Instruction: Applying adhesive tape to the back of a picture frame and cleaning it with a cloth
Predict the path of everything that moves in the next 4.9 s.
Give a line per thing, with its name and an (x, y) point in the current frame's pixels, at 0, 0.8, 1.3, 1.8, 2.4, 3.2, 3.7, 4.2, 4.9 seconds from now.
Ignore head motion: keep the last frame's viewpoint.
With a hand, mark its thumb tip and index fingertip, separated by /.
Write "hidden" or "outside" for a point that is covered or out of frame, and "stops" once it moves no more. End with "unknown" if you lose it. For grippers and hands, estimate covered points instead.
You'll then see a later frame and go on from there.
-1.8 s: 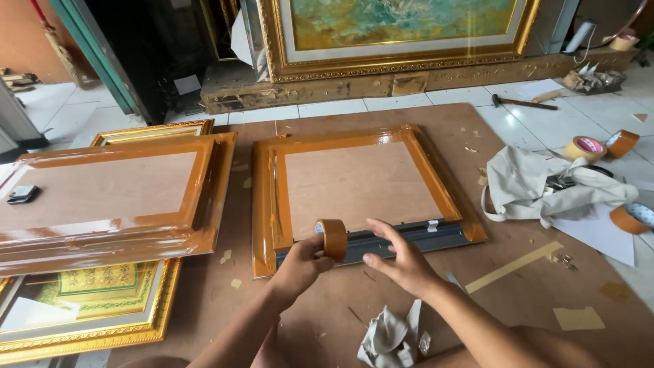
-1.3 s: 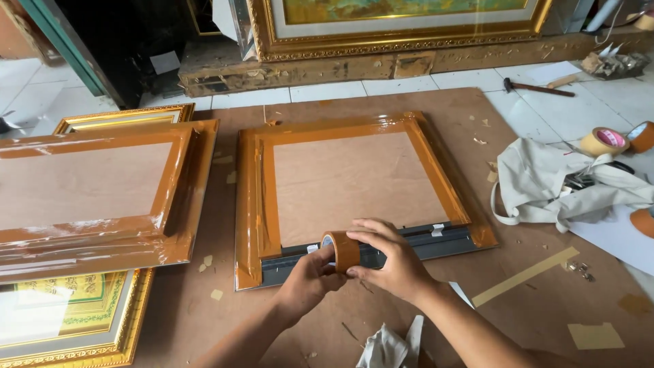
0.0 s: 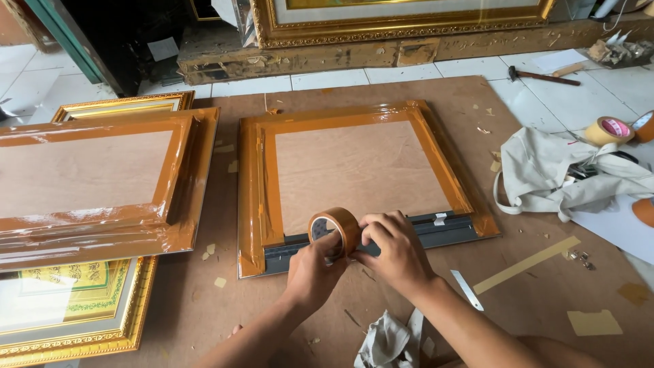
brown packing tape roll: (333, 232) (335, 235) (333, 243) (331, 234) (333, 236) (226, 263) (226, 245) (232, 242) (211, 271)
left hand: (343, 266)/(345, 247) (342, 267)/(345, 250) (337, 272)/(339, 253) (342, 256)/(341, 246) (324, 256)/(323, 233) (240, 280)/(223, 265) (242, 265)/(238, 228) (247, 260)/(241, 225) (228, 288)/(235, 259)
right hand: (353, 254)/(367, 243) (352, 257)/(358, 219) (361, 243)/(361, 209) (364, 241)/(364, 232) (367, 224)/(369, 223) (485, 198)/(491, 198) (484, 204)/(488, 198) (482, 215)/(487, 207) (488, 250)/(474, 215)

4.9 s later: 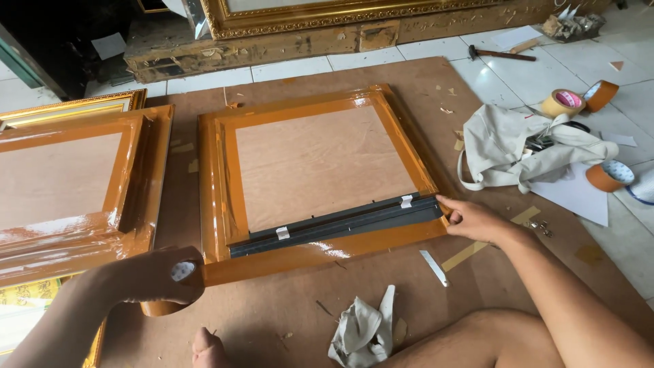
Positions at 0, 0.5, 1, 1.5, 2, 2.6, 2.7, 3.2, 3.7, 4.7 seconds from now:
brown packing tape roll: (174, 282) (174, 281) (163, 289) (198, 265) (214, 270) (214, 267) (214, 268) (213, 265) stops
left hand: (193, 298)/(200, 266) (192, 296)/(199, 264) (180, 305)/(189, 278) (219, 276)/(205, 248) (234, 288)/(206, 247) (231, 285)/(202, 250) (231, 284)/(201, 248) (230, 279)/(199, 250) (230, 282)/(202, 247) (231, 280)/(203, 242)
right hand: (453, 230)/(439, 197) (448, 227)/(446, 210) (446, 219)/(437, 202) (454, 202)/(453, 184) (455, 204)/(456, 199) (449, 202)/(450, 200) (447, 199)/(449, 196) (443, 196)/(444, 194) (450, 201)/(451, 199) (441, 195)/(444, 183)

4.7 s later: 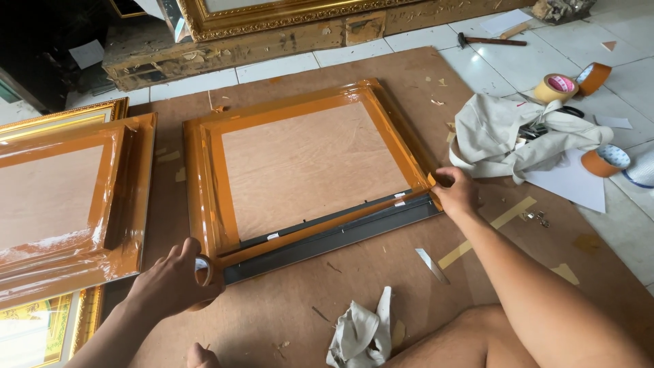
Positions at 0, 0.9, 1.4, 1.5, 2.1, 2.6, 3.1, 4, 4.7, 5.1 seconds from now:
brown packing tape roll: (204, 271) (205, 271) (206, 274) (196, 274) (190, 268) (188, 273) (200, 261) (206, 257) (203, 257) (199, 258)
left hand: (223, 289)/(192, 252) (221, 288)/(192, 246) (222, 290)/(195, 258) (212, 292)/(182, 259) (209, 269)/(175, 250) (201, 291)/(182, 291) (209, 279)/(187, 244) (224, 273)/(194, 245) (218, 272)/(191, 246) (215, 273)/(189, 247)
right hand: (435, 189)/(438, 176) (427, 201)/(432, 164) (426, 197)/(433, 174) (427, 196)/(434, 174) (428, 193)/(444, 175) (439, 193)/(450, 188) (444, 186)/(460, 182) (348, 210)/(330, 188) (257, 247)/(249, 223) (390, 194)/(379, 171)

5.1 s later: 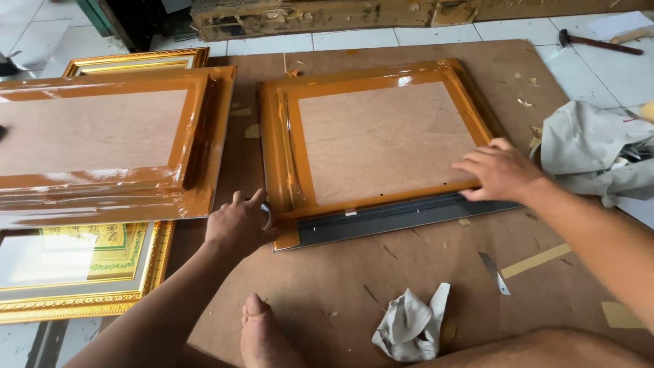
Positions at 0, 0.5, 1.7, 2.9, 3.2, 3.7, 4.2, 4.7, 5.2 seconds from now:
brown packing tape roll: (266, 216) (265, 218) (275, 212) (271, 205) (271, 206) (274, 207) (275, 206) (271, 220) (335, 277)
metal cutter blade: (495, 273) (495, 273) (495, 273) (380, 268) (328, 244) (293, 232) (290, 225) (303, 251) (411, 265)
left hand: (279, 233)/(257, 203) (275, 234)/(258, 197) (278, 232)/(265, 202) (268, 235)/(256, 197) (264, 237)/(254, 199) (262, 238)/(256, 198) (259, 240)/(257, 199) (248, 253)/(255, 201) (315, 306)/(346, 273)
right hand: (463, 191)/(457, 164) (493, 193)/(467, 164) (443, 215)/(449, 205) (369, 265)/(369, 229) (325, 239)/(330, 231) (298, 228)/(300, 228) (293, 217)/(295, 219) (302, 256)/(302, 247) (414, 269)/(407, 262)

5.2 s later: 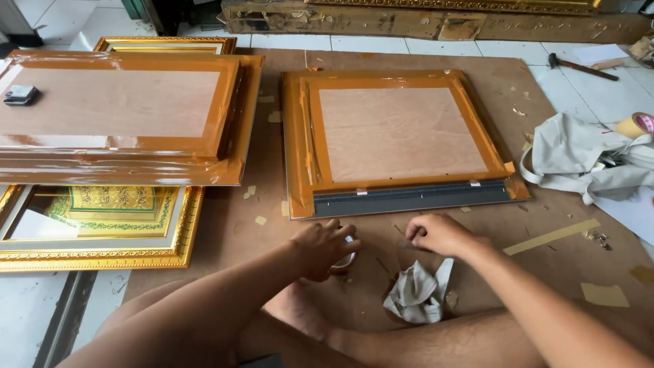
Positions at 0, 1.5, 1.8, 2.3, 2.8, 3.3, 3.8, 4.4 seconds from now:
left hand: (325, 271)/(356, 243) (301, 189)/(305, 187) (298, 183)/(295, 180) (304, 193)/(283, 177) (285, 197)/(280, 182) (293, 191)/(294, 196) (298, 190)/(295, 193) (308, 189)/(296, 198)
right hand: (414, 245)/(408, 240) (389, 227)/(386, 208) (391, 220)/(387, 208) (498, 195)/(507, 190) (525, 197)/(520, 202) (505, 193)/(501, 189) (501, 191)/(496, 190) (491, 182)/(496, 188)

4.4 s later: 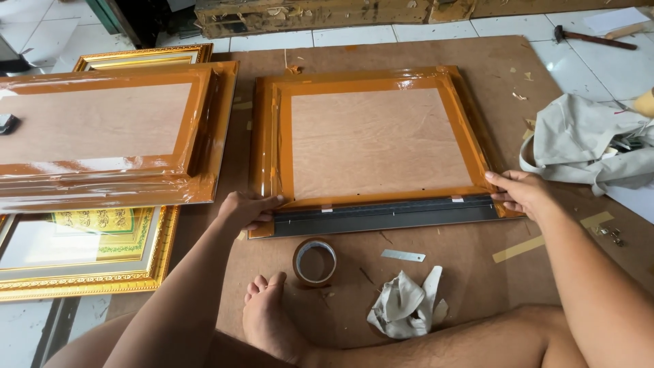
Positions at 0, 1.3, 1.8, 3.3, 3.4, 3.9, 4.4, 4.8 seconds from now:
small crumpled gray cloth: (405, 305) (405, 305) (405, 305) (405, 305) (406, 310) (427, 242) (419, 217) (334, 226)
left hand: (281, 201)/(271, 210) (279, 223)/(277, 203) (279, 203)/(278, 204) (286, 200)/(277, 190) stops
right hand: (488, 177)/(494, 184) (491, 207)/(491, 185) (489, 189)/(494, 186) (414, 240)/(429, 232) (387, 320)/(392, 283) (426, 228)/(419, 213) (416, 215)/(417, 193) (313, 228)/(302, 206)

